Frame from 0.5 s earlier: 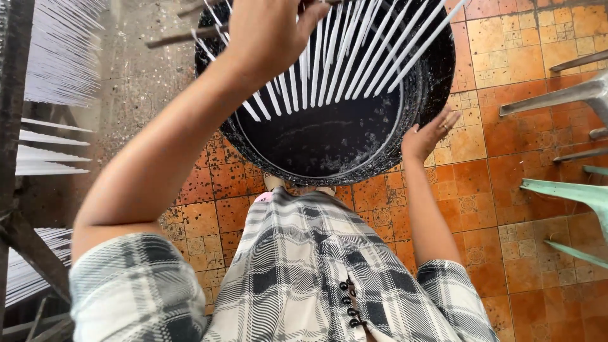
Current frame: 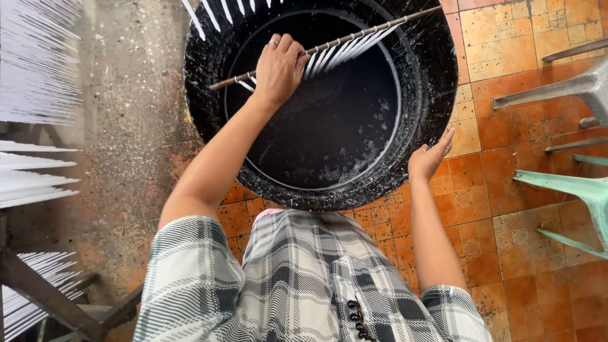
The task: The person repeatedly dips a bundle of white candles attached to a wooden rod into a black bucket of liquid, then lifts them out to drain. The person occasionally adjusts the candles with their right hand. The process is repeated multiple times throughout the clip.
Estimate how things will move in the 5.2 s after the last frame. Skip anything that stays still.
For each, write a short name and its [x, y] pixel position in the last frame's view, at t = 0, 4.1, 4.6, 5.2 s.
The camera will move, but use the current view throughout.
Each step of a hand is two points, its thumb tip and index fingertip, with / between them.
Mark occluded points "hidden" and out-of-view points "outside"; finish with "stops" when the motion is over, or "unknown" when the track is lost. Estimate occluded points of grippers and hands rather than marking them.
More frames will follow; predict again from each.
wooden rod with hanging white candles: [325, 51] hidden hidden [311, 60]
right hand: [427, 148]/[455, 130] [419, 141]/[445, 121] [418, 138]/[444, 119] [423, 144]/[445, 124]

